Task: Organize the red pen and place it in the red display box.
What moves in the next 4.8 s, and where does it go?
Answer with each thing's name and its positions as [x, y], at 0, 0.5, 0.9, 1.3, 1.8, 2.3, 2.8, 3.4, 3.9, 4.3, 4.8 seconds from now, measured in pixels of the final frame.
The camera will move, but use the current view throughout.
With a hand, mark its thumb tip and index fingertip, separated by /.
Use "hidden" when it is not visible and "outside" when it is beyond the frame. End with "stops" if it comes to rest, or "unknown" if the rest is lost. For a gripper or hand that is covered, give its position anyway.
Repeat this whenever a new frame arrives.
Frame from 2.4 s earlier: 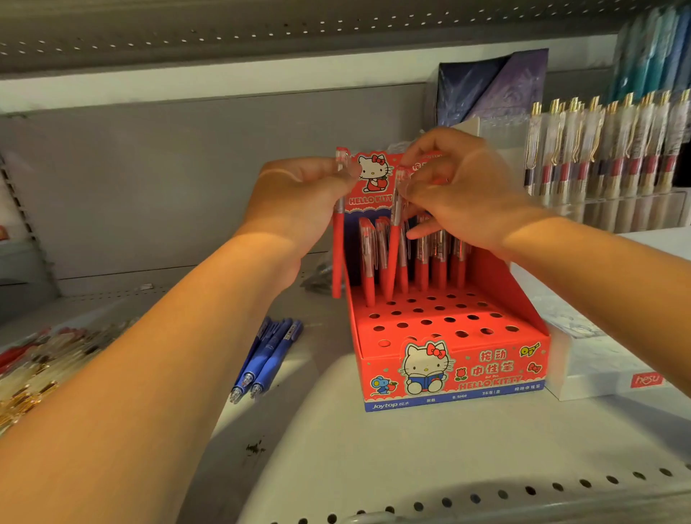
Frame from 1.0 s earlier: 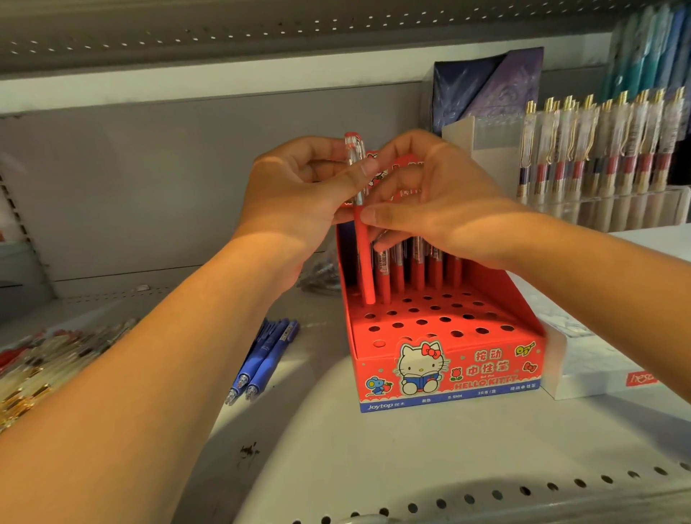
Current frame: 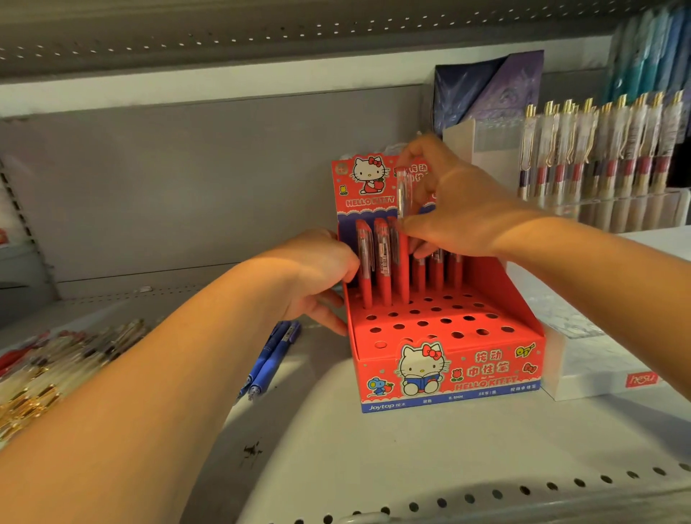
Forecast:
red pen with clear cap: [404, 236] [406, 254] [404, 264] [411, 257] [411, 257] hidden hidden hidden hidden hidden hidden
red pen with clear cap: hidden hidden hidden hidden hidden hidden hidden [21, 402] [21, 402] [22, 392] [47, 405]
bunch of red pens: [11, 359] [11, 359] [11, 359] [11, 359] [11, 359] [11, 359] [11, 359] outside outside outside outside
left hand: [340, 281]/[371, 269] [340, 280]/[375, 271] [339, 282]/[373, 273] [353, 280]/[368, 260] [115, 356]/[138, 318] outside outside outside outside [6, 379]/outside outside
right hand: [403, 224]/[393, 170] [407, 235]/[398, 201] [404, 258]/[396, 235] [386, 228]/[385, 215] [230, 353]/[222, 313] outside outside outside outside outside outside/[41, 363]

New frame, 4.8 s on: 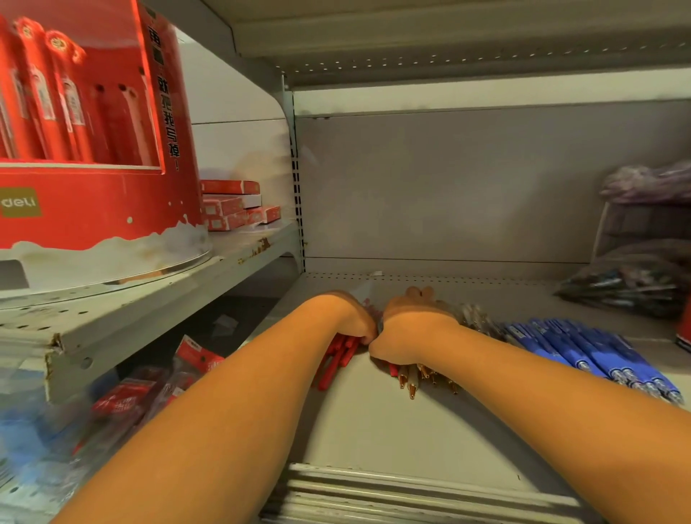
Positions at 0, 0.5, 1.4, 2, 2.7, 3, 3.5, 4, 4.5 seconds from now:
red pen with clear cap: [392, 365] [392, 353] [398, 261] [553, 249] hidden hidden outside outside outside
bunch of red pens: [340, 351] [339, 344] [334, 316] [434, 263] outside outside outside outside outside
left hand: [359, 339]/[346, 350] [349, 343]/[345, 348] [349, 317]/[356, 312] [461, 272]/[469, 256] outside unknown
right hand: [368, 342]/[391, 329] [371, 337]/[397, 332] [394, 264]/[406, 276] [556, 278]/[549, 262] unknown

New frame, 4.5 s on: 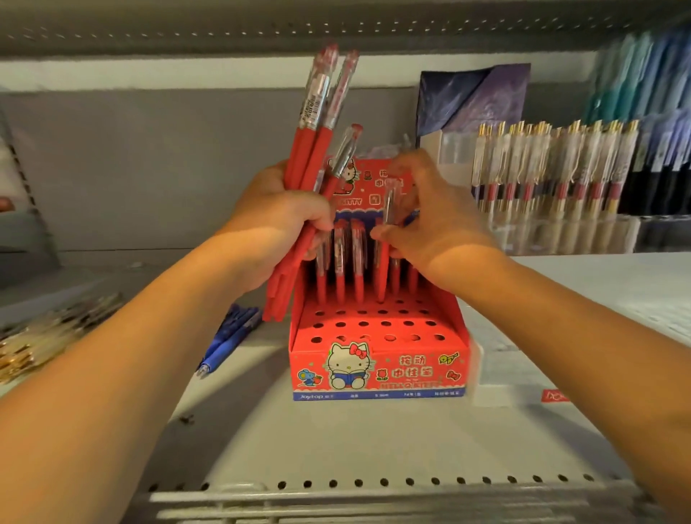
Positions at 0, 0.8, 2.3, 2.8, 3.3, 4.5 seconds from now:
red pen with clear cap: [385, 240] [381, 260] stops
bunch of red pens: [307, 189] [312, 206] [317, 216] [317, 216] [315, 215] [311, 210]
red pen with clear cap: hidden hidden [408, 234] [401, 255] [398, 263] [399, 267]
left hand: [327, 227]/[333, 197] [346, 228]/[344, 212] [359, 222]/[360, 218] [360, 219]/[360, 217] [359, 219]/[356, 213] [351, 213]/[350, 206]
right hand: [373, 227]/[384, 169] [383, 237]/[378, 229] [392, 192]/[409, 162] [385, 210]/[394, 183] [390, 222]/[390, 217] [412, 165]/[431, 150]

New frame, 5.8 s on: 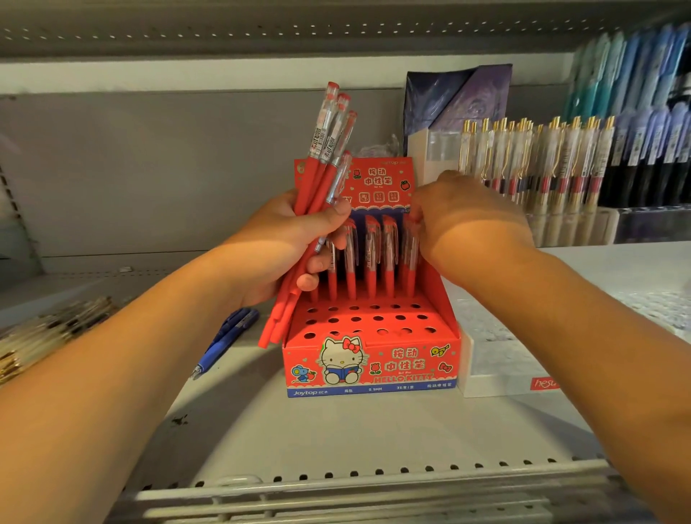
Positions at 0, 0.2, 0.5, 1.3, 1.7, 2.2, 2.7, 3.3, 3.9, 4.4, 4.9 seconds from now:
bunch of red pens: [310, 216] [309, 214] [310, 208] [292, 196] [293, 195] [281, 183] [274, 172] [308, 200] [289, 184] [292, 182] [295, 187]
red pen with clear cap: [410, 257] [405, 276] stops
red pen with clear cap: hidden hidden hidden [348, 243] [331, 261] [312, 268] [305, 269] [308, 297] stops
red pen with clear cap: hidden hidden hidden hidden hidden hidden hidden [333, 220] [383, 197] [341, 249] [345, 255]
left hand: [354, 205]/[341, 218] [351, 203]/[347, 212] [355, 205]/[359, 227] [322, 189]/[320, 188] [323, 187]/[324, 184] [316, 172]/[316, 172] [315, 163]/[317, 168] [353, 198]/[350, 225] [331, 175]/[337, 179] [326, 160]/[329, 181] [331, 175]/[343, 188]
right hand: [420, 226]/[420, 215] [389, 203]/[385, 194] [343, 224]/[339, 196] [363, 185]/[386, 169] [333, 214]/[357, 195] [323, 231]/[323, 208] [325, 253]/[307, 233] [360, 171]/[358, 174] [400, 139]/[417, 132] [343, 201]/[380, 181] [346, 215]/[383, 199]

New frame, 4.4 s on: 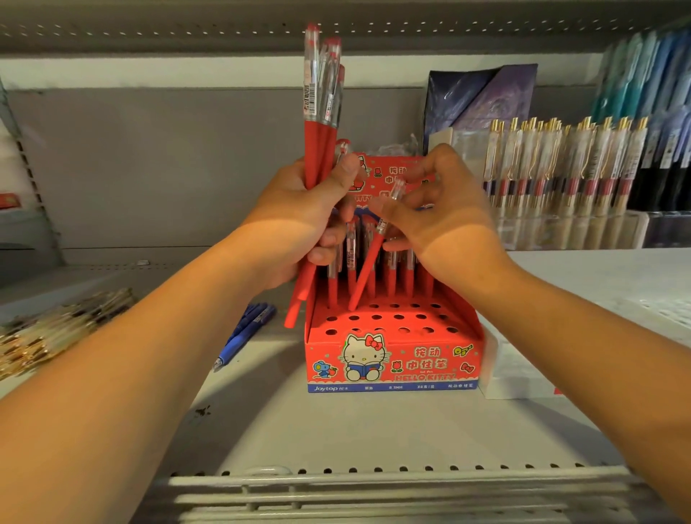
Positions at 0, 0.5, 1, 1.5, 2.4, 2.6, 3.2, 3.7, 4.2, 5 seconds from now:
bunch of red pens: [317, 178] [320, 183] [319, 186] [341, 208] [328, 195] [329, 197] [332, 197] [333, 198] [347, 210] [332, 201]
red pen with clear cap: [376, 244] [378, 250] [351, 267] [361, 274] stops
red pen with clear cap: hidden hidden hidden hidden [374, 211] [425, 200] [400, 246] [378, 264] stops
left hand: [354, 157]/[353, 179] [357, 172]/[368, 185] [357, 168]/[348, 182] [389, 207]/[382, 224] [365, 182]/[367, 202] [364, 190]/[363, 205] [366, 195]/[364, 209] [369, 192]/[372, 210] [384, 213]/[386, 234] [368, 186]/[375, 217]
right hand: [368, 198]/[406, 179] [369, 213]/[409, 197] [351, 251]/[349, 234] [398, 162]/[396, 153] [415, 162]/[413, 162] [452, 142]/[464, 139] [385, 197]/[407, 185] [374, 227]/[366, 223] [398, 168]/[397, 152] [453, 133]/[472, 117]

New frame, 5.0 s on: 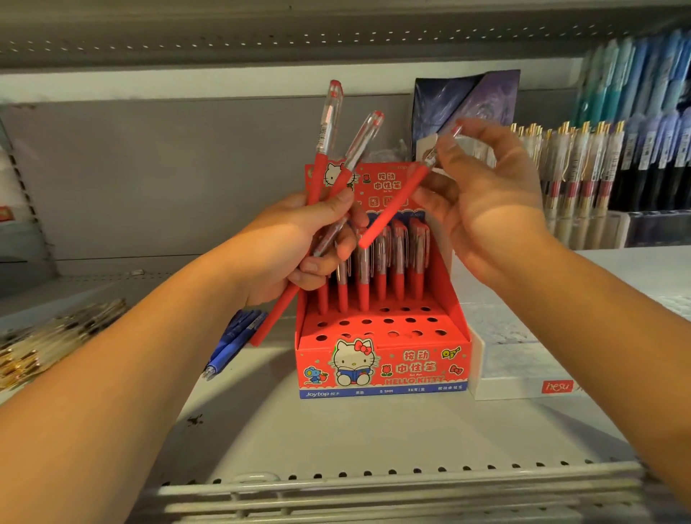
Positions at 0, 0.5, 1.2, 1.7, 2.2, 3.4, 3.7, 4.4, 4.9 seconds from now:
bunch of red pens: [318, 210] [321, 217] [328, 224] [335, 239] [332, 243] [349, 244] [352, 247] [333, 291] [340, 270]
red pen with clear cap: [410, 185] [390, 248] [383, 271] stops
red pen with clear cap: hidden hidden hidden [373, 200] [432, 176] [403, 269] stops
red pen with clear cap: hidden hidden hidden hidden hidden [365, 188] [372, 193] [419, 171] [430, 240]
left hand: [353, 194]/[361, 224] [344, 167]/[355, 219] [353, 206]/[366, 222] [365, 217]/[379, 242] [356, 191]/[360, 234] [368, 214]/[376, 207] [370, 221]/[382, 214] [373, 232]/[376, 229] [358, 206]/[361, 200]
right hand: [434, 141]/[452, 125] [380, 207]/[392, 179] [377, 230]/[382, 233] [405, 164]/[400, 148] [476, 148]/[473, 114] [418, 246]/[395, 230] [410, 199]/[399, 176] [464, 144]/[476, 108] [438, 203]/[420, 171]

